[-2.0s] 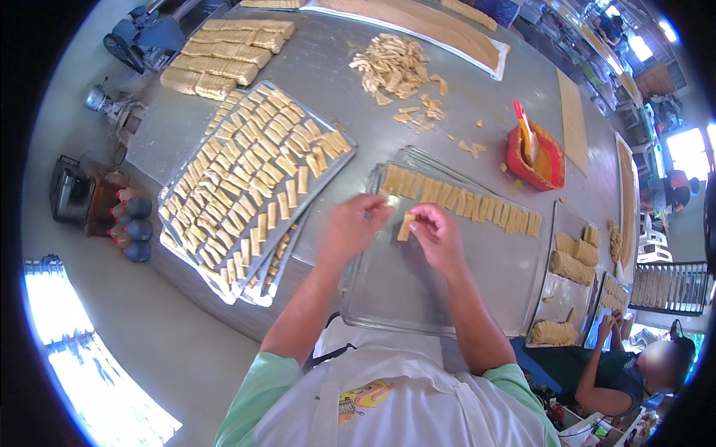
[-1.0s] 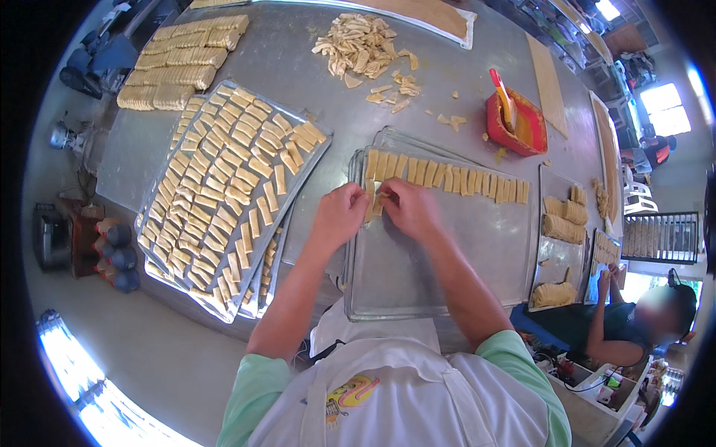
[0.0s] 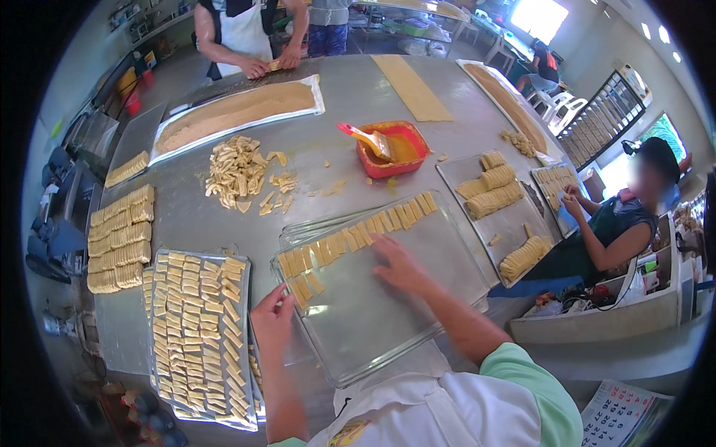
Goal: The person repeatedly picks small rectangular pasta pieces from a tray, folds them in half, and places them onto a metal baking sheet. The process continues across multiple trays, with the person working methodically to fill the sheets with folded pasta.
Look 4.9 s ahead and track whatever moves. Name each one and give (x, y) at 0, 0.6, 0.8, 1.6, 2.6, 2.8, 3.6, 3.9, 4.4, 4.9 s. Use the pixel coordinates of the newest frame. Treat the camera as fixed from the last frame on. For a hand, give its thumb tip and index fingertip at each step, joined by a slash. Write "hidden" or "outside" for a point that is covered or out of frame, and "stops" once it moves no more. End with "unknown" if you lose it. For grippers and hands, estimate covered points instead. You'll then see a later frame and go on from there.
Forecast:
small stack of pasta slices: (490, 161) (490, 161) (483, 163) (481, 167) (356, 283) (335, 298) (329, 291) (314, 293) (317, 301) (329, 293)
left hand: (295, 304)/(289, 293) (313, 293)/(294, 273) (330, 296)/(319, 282) (364, 304)/(349, 291) (354, 283)/(355, 275) (334, 298)/(334, 291) (324, 295)/(324, 289) (317, 292)/(319, 287) (321, 297)/(318, 288) (332, 289)/(329, 283)
right hand: (371, 257)/(371, 230) (479, 184)/(472, 171) (489, 163)/(478, 151) (484, 167)/(475, 158) (367, 281)/(361, 268) (348, 296)/(344, 285) (349, 284)/(347, 278) (328, 272)/(327, 264) (342, 281)/(335, 267) (345, 281)/(339, 268)

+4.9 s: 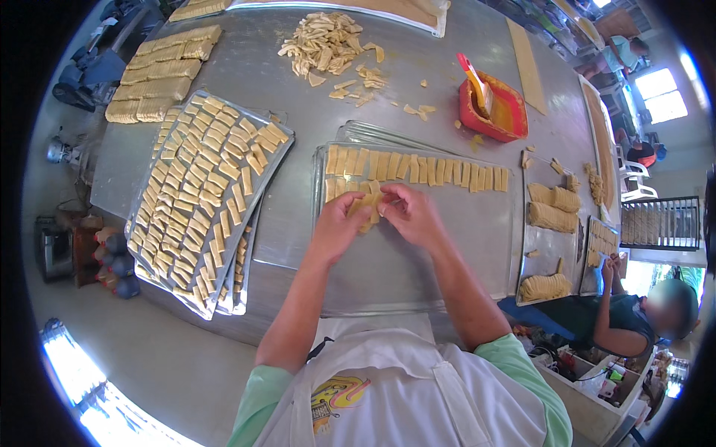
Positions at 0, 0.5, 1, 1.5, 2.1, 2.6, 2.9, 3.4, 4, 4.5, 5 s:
small stack of pasta slices: (364, 212) (356, 213) (349, 218) (379, 223) (373, 223) (359, 200) (374, 209) (393, 222) (397, 189) hidden hidden
rectangular pasta piece: (375, 211) (380, 219) (387, 206) (385, 198) stops
rectangular pasta piece: hidden hidden hidden (390, 220) (395, 199) (395, 197) (395, 197) (395, 197) hidden hidden hidden
rectangular pasta piece: hidden hidden hidden hidden hidden (405, 237) (404, 200) stops
rectangular pasta piece: hidden hidden hidden hidden hidden hidden hidden hidden (449, 232) (450, 203) (450, 203)
rectangular pasta piece: hidden hidden hidden hidden (528, 163) (528, 163) (528, 163) (528, 163) (528, 163) (528, 163) (516, 155)
left hand: (369, 209)/(367, 201) (353, 207)/(354, 197) (346, 211)/(347, 203) (380, 222)/(381, 212) (372, 219)/(370, 211) (358, 197)/(355, 187) (372, 208)/(372, 196) (392, 215)/(395, 209) (404, 195)/(400, 187) (412, 191)/(406, 172) (380, 209)/(373, 200)
right hand: (385, 208)/(386, 191) (390, 208)/(392, 194) (392, 198)/(396, 189) (398, 215)/(400, 208) (397, 194)/(401, 185) (407, 233)/(407, 221) (409, 194)/(413, 181) (417, 200)/(423, 193) (447, 230)/(449, 221) (491, 188)/(495, 179) (512, 161)/(517, 155)

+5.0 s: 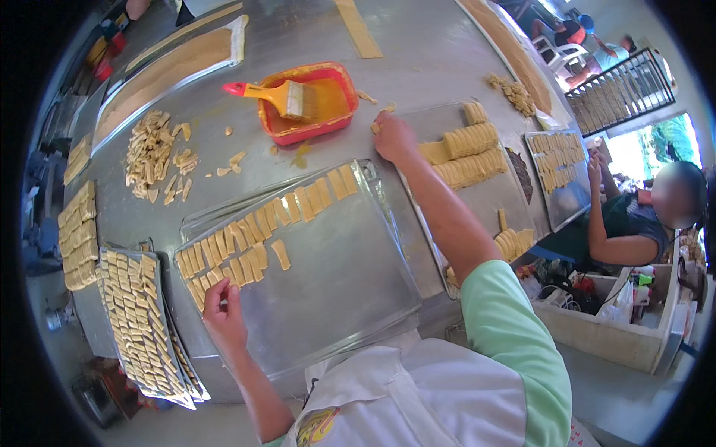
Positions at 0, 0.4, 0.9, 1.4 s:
rectangular pasta piece: (376, 127) (303, 221) (305, 239) (301, 240)
left hand: (233, 288)/(227, 281) (288, 262)/(281, 253) (288, 250)/(282, 245) (277, 257)/(274, 252)
right hand: (378, 136)/(382, 124) (313, 232)/(318, 224) (310, 239)/(314, 234) (349, 212)/(347, 203)

